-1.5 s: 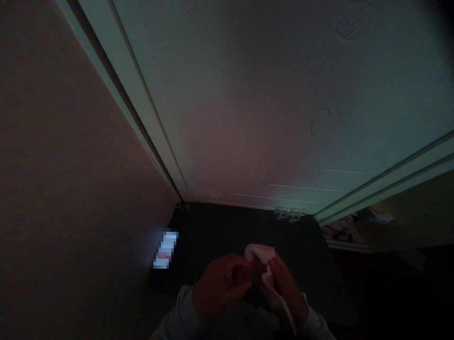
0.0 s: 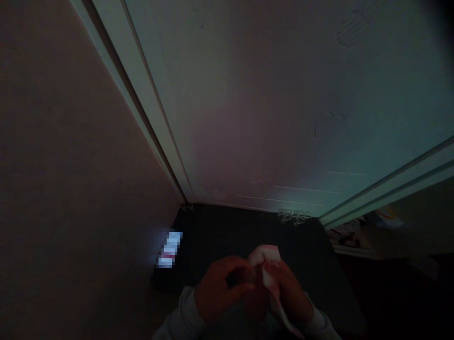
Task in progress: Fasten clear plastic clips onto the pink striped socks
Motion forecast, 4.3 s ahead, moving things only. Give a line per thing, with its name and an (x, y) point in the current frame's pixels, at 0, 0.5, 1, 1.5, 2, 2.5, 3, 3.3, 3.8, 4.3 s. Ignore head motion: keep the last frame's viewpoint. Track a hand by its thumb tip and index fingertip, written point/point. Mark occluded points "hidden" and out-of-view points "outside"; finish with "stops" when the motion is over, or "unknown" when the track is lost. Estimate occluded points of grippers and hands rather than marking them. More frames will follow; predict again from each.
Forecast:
pink striped sock: (265, 279) (266, 289) (260, 291) (262, 283) (259, 295) (256, 295) (263, 292) (265, 287) (262, 295) (258, 303)
clear plastic clip: (245, 275) (244, 278) (242, 276) (244, 268) (246, 275) (247, 271) (248, 267) (250, 264) hidden hidden
left hand: (253, 289)/(253, 276) (253, 292)/(254, 277) (252, 288)/(254, 280) (256, 279)/(254, 268) (252, 274)/(250, 274) (242, 259)/(237, 300) (255, 277)/(253, 256) (258, 276)/(255, 260) (245, 260)/(243, 282) (244, 262)/(237, 286)
right hand: (265, 260)/(258, 262) (267, 267)/(265, 274) (255, 267)/(252, 261) (261, 258)/(262, 260) (260, 279)/(259, 277) (252, 290)/(247, 283) (267, 261)/(262, 266) (270, 255)/(265, 266) unknown

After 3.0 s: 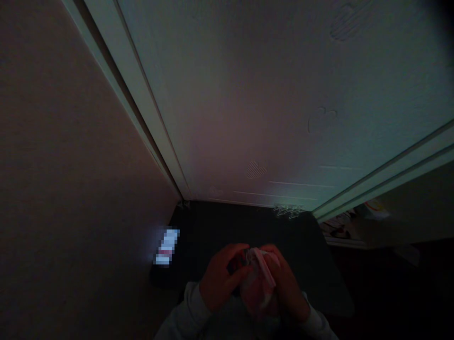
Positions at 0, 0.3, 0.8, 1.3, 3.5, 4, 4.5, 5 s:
pink striped sock: (259, 282) (261, 278) (257, 285) (254, 293) hidden (254, 278) (251, 275) (253, 271)
left hand: (251, 269)/(249, 249) (253, 268)/(250, 252) (241, 253)/(239, 274) (240, 255)/(234, 278) (239, 270)/(239, 261) (235, 271)/(245, 268) (233, 266)/(244, 258) (232, 255)/(237, 244)

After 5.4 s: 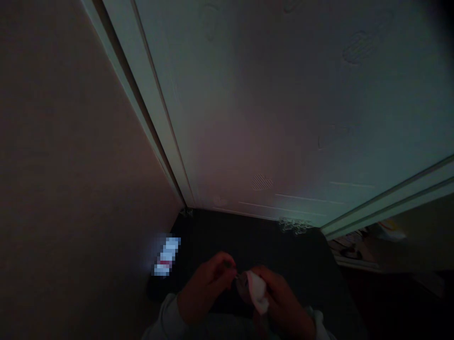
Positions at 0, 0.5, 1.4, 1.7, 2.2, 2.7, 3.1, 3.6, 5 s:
pink striped sock: (258, 294) (265, 311) (260, 302) (259, 302) (257, 300) (256, 307) (259, 308) (263, 294) (253, 309)
clear plastic clip: (239, 277) (242, 290) (237, 281) (237, 280) (236, 279) (239, 282) (241, 289) (239, 277) hidden
left hand: (236, 272)/(237, 271) (239, 297)/(247, 289) (249, 303)/(241, 253) (249, 298)/(242, 258) (247, 297)/(242, 259) (239, 275)/(238, 273) (241, 299)/(241, 290) (240, 287)/(245, 283) (246, 283)/(244, 290)
right hand: (257, 289)/(246, 286) (256, 301)/(251, 305) (262, 296)/(250, 292) (261, 296)/(250, 292) (257, 290)/(247, 288) (261, 297)/(242, 287) (261, 293)/(242, 285) (252, 282)/(257, 278) (246, 306)/(246, 296)

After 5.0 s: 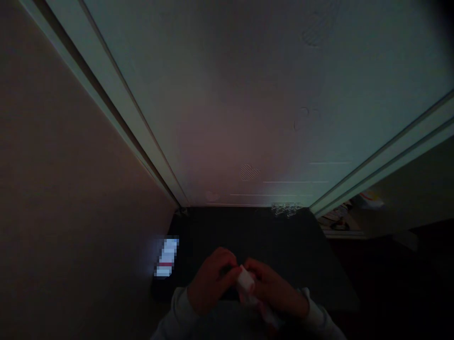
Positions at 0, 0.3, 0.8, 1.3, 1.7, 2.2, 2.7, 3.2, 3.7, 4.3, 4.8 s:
pink striped sock: (250, 290) (245, 288) (253, 271) (255, 275) (258, 276) (254, 275) (251, 277) (248, 263) (245, 260) (250, 264) (250, 267)
clear plastic clip: hidden hidden (235, 264) (236, 261) (236, 262) (236, 255) (236, 261) (229, 251) (232, 250) (236, 255) (237, 257)
left hand: (240, 268)/(239, 274) (237, 260)/(236, 270) (230, 254)/(233, 265) (235, 258)/(232, 255) (234, 272)/(234, 258) (230, 252)/(230, 244) (232, 253)/(232, 257) (221, 244)/(222, 249) (227, 248)/(226, 247) (230, 253)/(230, 249) (233, 256)/(234, 249)
right hand: (243, 288)/(243, 280) (238, 287)/(233, 281) (244, 269)/(244, 263) (245, 264)/(247, 269) (245, 263)/(247, 267) (244, 261)/(242, 264) (245, 265)/(240, 256) (246, 260)/(242, 252) (250, 252)/(244, 244) (250, 253)/(247, 248) (251, 256)/(243, 251)

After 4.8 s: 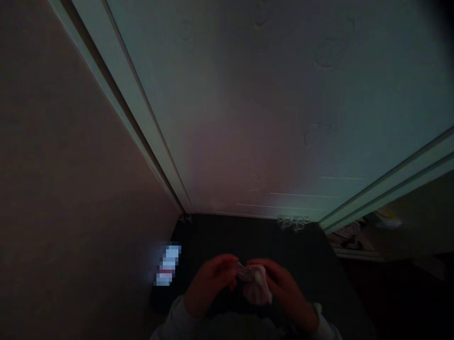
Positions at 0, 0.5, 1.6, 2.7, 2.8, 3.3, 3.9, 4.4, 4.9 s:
pink striped sock: (256, 284) (253, 284) (263, 286) (260, 289) (260, 287) (257, 290) (252, 302) (262, 297) (255, 285)
clear plastic clip: (243, 273) (243, 274) (248, 274) (243, 280) (242, 277) (243, 280) (244, 285) (242, 284) (238, 277)
left hand: (240, 272)/(240, 263) (240, 280)/(239, 263) (245, 284)/(241, 270) (243, 287)/(240, 277) (242, 279)/(239, 276) (242, 283)/(238, 277) (241, 296)/(240, 279) (238, 299)/(238, 282) (236, 287)/(234, 273)
right hand: (257, 273)/(249, 266) (254, 276)/(248, 268) (263, 275)/(255, 266) (257, 278)/(249, 280) (258, 277)/(250, 278) (258, 279)/(247, 281) (253, 292)/(252, 285) (260, 289)/(256, 286) (256, 277)/(251, 270)

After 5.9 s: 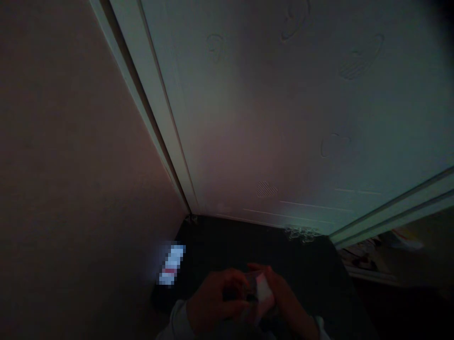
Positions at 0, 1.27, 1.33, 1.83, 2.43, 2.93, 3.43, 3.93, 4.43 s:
pink striped sock: (261, 296) (257, 294) (256, 291) (258, 280) (271, 297) (268, 297) (270, 305) (269, 310) (265, 318)
left hand: (252, 311)/(250, 293) (251, 301)/(252, 287) (251, 301)/(252, 286) (251, 292)/(249, 276) (250, 301)/(252, 284) (248, 287)/(249, 276) (248, 292)/(250, 284) (247, 301)/(249, 287) (248, 306)/(250, 287)
right hand: (265, 267)/(249, 268) (268, 270)/(253, 264) (269, 270)/(254, 263) (271, 272)/(259, 262) (261, 295)/(249, 294) (262, 291)/(251, 280) (265, 296)/(253, 288) (262, 296)/(252, 297) (263, 296)/(255, 298)

